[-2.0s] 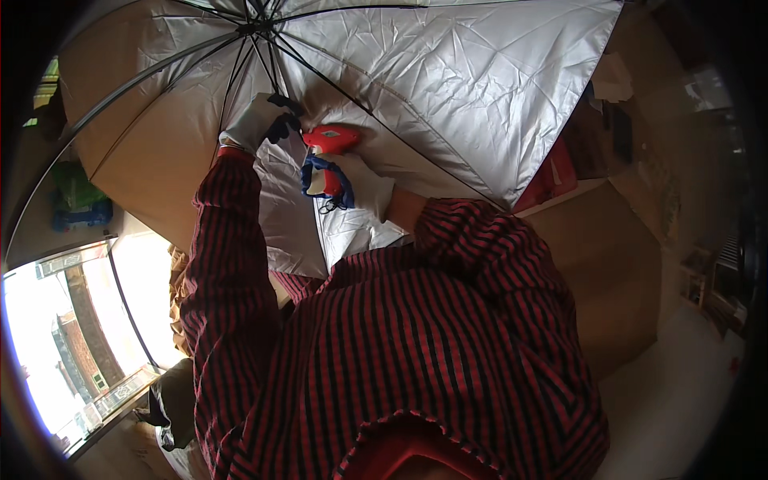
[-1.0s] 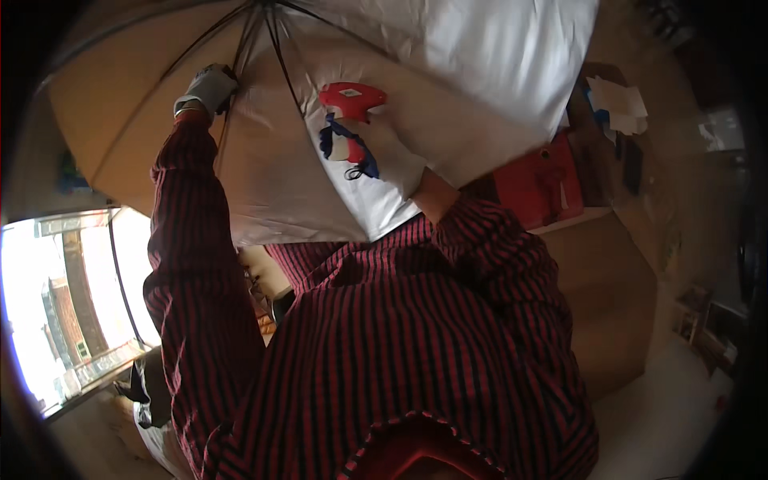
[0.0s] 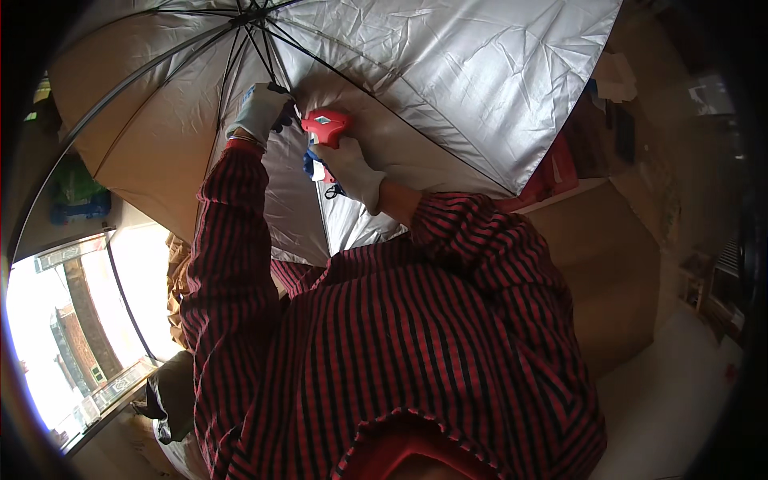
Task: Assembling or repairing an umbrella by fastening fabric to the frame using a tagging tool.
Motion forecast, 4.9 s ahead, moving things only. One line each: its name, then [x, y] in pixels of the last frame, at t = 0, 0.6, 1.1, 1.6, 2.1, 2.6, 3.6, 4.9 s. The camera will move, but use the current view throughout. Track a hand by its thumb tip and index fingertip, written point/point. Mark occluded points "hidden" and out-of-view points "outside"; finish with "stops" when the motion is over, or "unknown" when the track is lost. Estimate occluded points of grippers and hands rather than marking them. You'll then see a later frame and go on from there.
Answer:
open umbrella with silver lining: [312, 82] [310, 81] [280, 75] [302, 75] stops
red tagging gun: [326, 132] [332, 127] [322, 113] [341, 107] [333, 123] [331, 123] [335, 113] [347, 102]
left hand: [293, 92]/[293, 100] [289, 95]/[290, 104] [246, 97]/[240, 100] [296, 93]/[272, 93] [290, 84]/[293, 91] [292, 84]/[294, 89] [291, 84]/[295, 89] [274, 94]/[257, 93]
right hand: [314, 149]/[314, 154] [323, 138]/[319, 141] [313, 134]/[309, 135] [325, 124]/[327, 121] [319, 140]/[320, 139] [321, 137]/[323, 142] [326, 125]/[324, 125] [332, 119]/[335, 118]

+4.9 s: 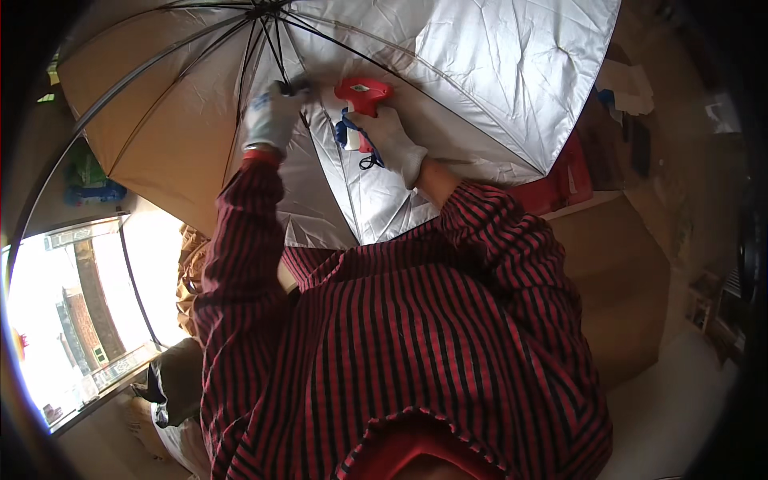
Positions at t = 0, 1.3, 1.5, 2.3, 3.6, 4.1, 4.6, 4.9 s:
open umbrella with silver lining: [322, 72] [331, 70] [330, 72] [330, 65] [337, 66] [336, 66] [329, 67] [329, 67]
red tagging gun: [364, 101] [359, 119] [361, 120] [363, 113] [364, 114] [374, 108] [370, 108] [367, 110]
left hand: [292, 90]/[276, 88] [319, 83]/[321, 88] [317, 83]/[321, 86] [315, 78]/[320, 83] [327, 77]/[328, 84] stops
right hand: [348, 117]/[351, 116] [348, 137]/[349, 139] [348, 133]/[347, 133] [353, 121]/[343, 126] [355, 132]/[354, 134] [362, 123]/[359, 128] stops

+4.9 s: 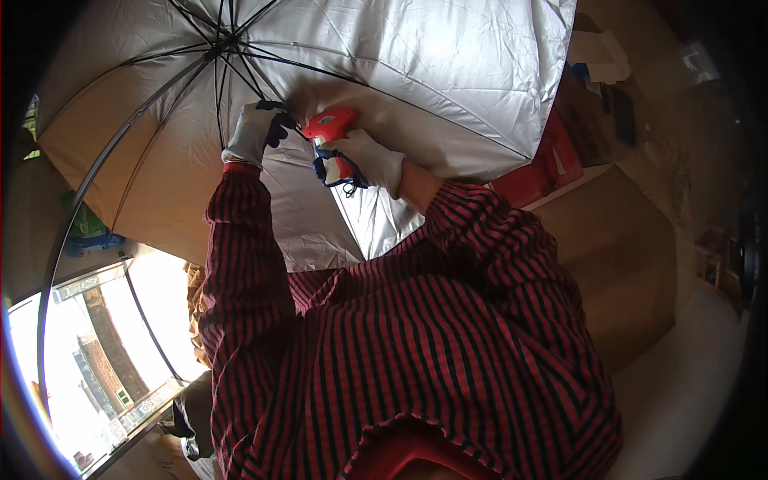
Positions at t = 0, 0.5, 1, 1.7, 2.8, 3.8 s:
open umbrella with silver lining: [288, 94] [293, 91] [304, 89] [309, 88] [307, 85] [294, 49]
red tagging gun: [331, 132] [345, 120] [331, 125] [336, 138] [345, 119] hidden
left hand: [288, 108]/[292, 114] [239, 119]/[229, 126] [289, 103]/[286, 112] [293, 100]/[298, 106] [294, 103]/[298, 108] [230, 63]/[235, 48]
right hand: [324, 144]/[321, 149] [333, 135]/[329, 135] [321, 140]/[323, 144] [324, 155]/[326, 159] [336, 128]/[336, 131] [500, 182]/[515, 161]

